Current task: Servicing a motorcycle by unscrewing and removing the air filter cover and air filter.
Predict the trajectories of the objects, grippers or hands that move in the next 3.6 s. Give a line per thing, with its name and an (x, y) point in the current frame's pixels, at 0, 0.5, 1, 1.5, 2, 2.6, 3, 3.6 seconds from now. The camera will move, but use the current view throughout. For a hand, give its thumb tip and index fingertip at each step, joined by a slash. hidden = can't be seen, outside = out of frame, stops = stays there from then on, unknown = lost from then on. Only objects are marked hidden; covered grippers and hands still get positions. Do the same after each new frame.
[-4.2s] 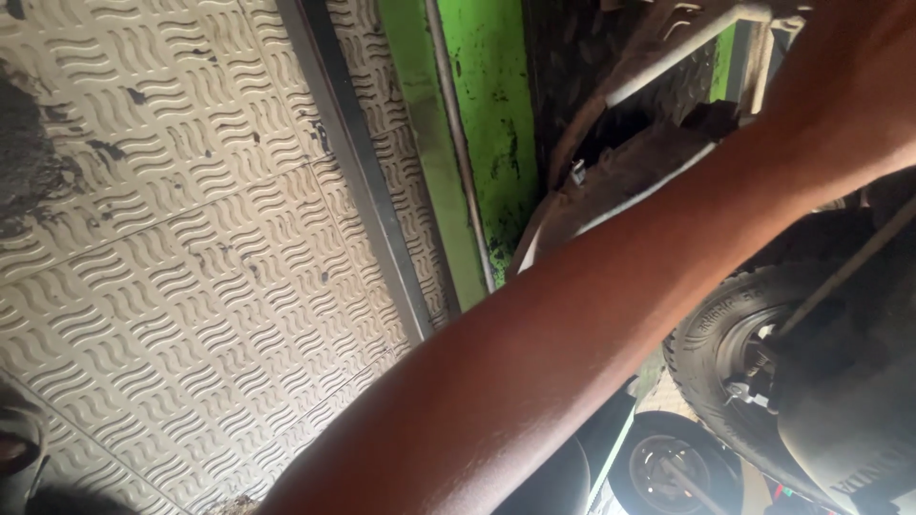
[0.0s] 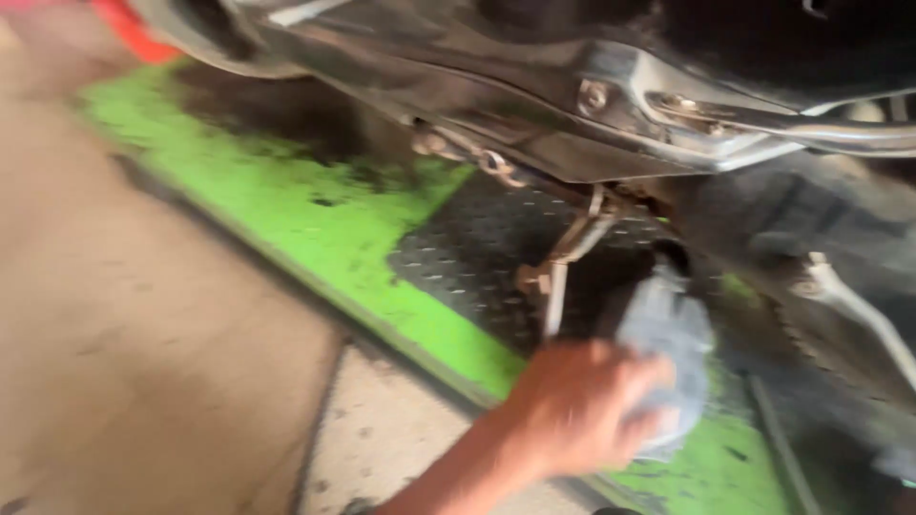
grey plastic air filter cover: (661, 358) (651, 382) stops
metal scooter side stand: (469, 154) (469, 154) (469, 154) (469, 154) (468, 211) (486, 226) (399, 209) (567, 209)
left hand: (664, 389)/(649, 368) (559, 497)/(543, 463) (563, 414)/(556, 400) (583, 219)/(582, 224) (464, 286)/(460, 282) (489, 275)/(474, 289) (405, 265)/(387, 280) (651, 378)/(638, 356)

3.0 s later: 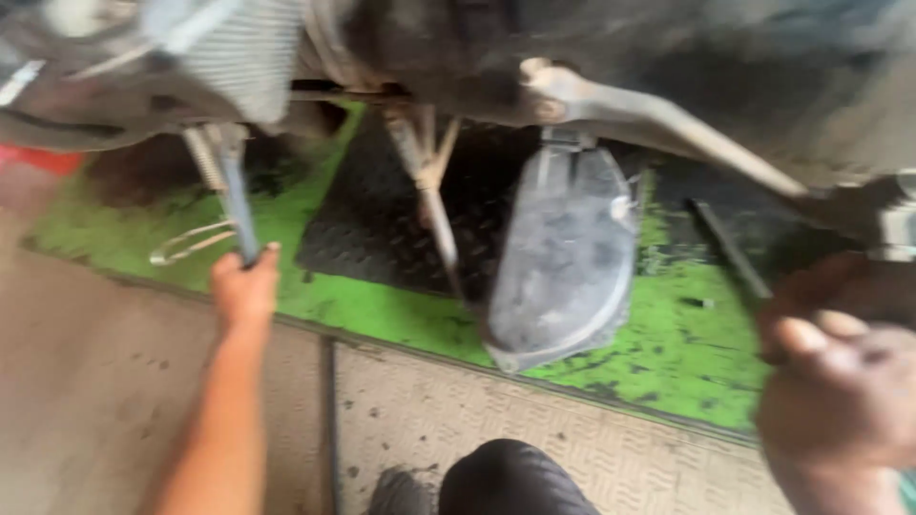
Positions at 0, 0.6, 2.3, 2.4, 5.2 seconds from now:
metal scooter side stand: (233, 200) (260, 148) hidden hidden hidden
left hand: (278, 246)/(269, 266) (444, 278)/(456, 253) unknown
right hand: (786, 344)/(802, 346) (757, 294)/(772, 306) unknown

